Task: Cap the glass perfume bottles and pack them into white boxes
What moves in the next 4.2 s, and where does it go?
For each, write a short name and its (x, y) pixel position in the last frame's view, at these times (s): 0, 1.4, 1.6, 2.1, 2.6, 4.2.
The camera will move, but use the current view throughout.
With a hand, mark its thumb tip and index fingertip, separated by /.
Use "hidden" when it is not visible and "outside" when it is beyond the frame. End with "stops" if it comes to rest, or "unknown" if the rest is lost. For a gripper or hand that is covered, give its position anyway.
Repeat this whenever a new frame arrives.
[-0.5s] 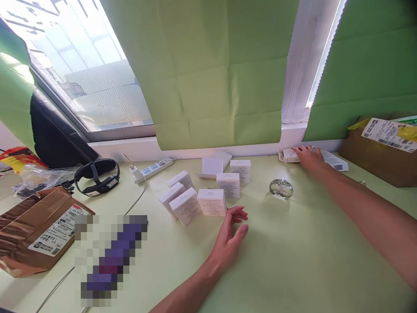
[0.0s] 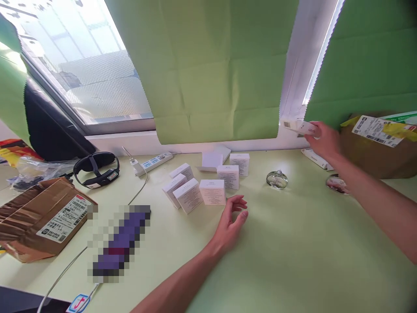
white box with red flower picture: (300, 128) (265, 208) (264, 208) (267, 202) stops
left hand: (246, 210)/(244, 198) (255, 202)/(246, 184) (254, 201)/(245, 183) (266, 217)/(261, 191) (271, 227)/(265, 199) (272, 232)/(269, 205)
right hand: (304, 132)/(307, 125) (279, 238)/(269, 205) (278, 236)/(267, 213) (279, 227)/(270, 208) (278, 226)/(271, 211) (278, 223)/(270, 212)

